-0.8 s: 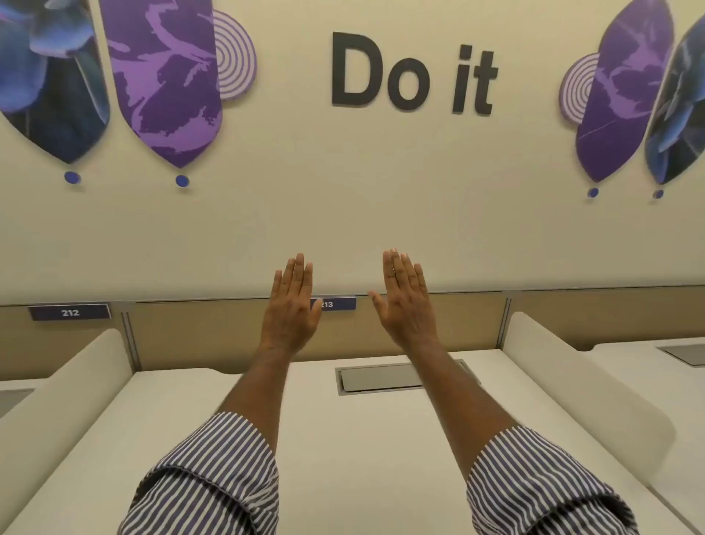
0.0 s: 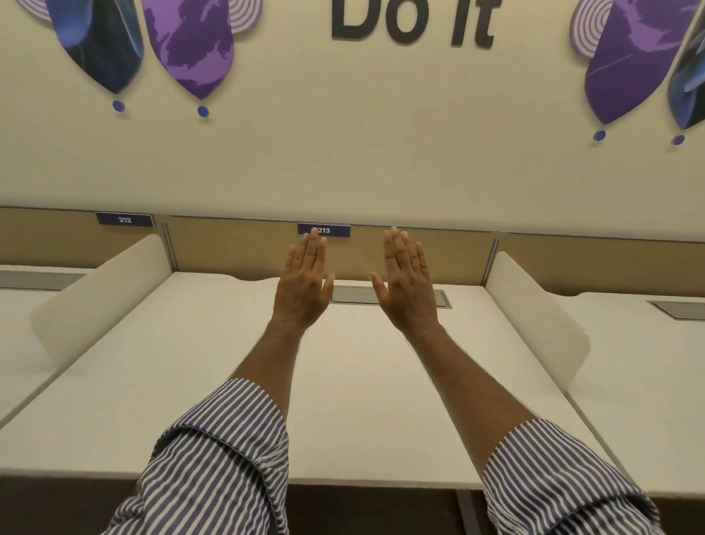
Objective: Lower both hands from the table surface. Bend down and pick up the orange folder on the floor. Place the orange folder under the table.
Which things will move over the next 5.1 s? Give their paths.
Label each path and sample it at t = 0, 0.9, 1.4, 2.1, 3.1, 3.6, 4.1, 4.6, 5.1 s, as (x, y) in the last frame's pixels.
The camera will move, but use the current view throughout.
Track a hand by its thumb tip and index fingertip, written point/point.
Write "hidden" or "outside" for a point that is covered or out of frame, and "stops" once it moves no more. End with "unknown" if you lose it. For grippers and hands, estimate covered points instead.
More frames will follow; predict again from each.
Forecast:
left hand: (328, 275)/(317, 241) (297, 463)/(283, 414) outside/(261, 506) outside outside outside outside outside outside
right hand: (375, 272)/(392, 235) (343, 463)/(360, 411) outside/(326, 493) outside outside outside outside outside outside/(204, 523)

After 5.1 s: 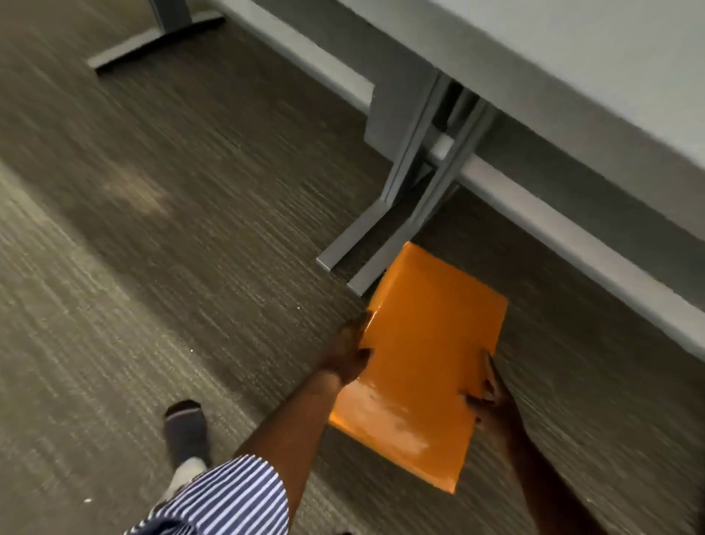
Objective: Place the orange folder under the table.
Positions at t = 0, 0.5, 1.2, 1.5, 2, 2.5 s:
glossy orange box folder: (425, 362) (404, 369) (395, 365) (399, 351) (419, 286) (424, 281)
left hand: (372, 346)/(367, 311) (355, 355)/(363, 330) (345, 430)/(366, 382) (349, 401)/(372, 374) (392, 316)/(396, 294) (381, 321)/(392, 296)
right hand: (457, 394)/(484, 356) (427, 390)/(446, 361) (372, 419)/(396, 382) (368, 438)/(380, 383) (404, 334)/(409, 299) (403, 324)/(407, 295)

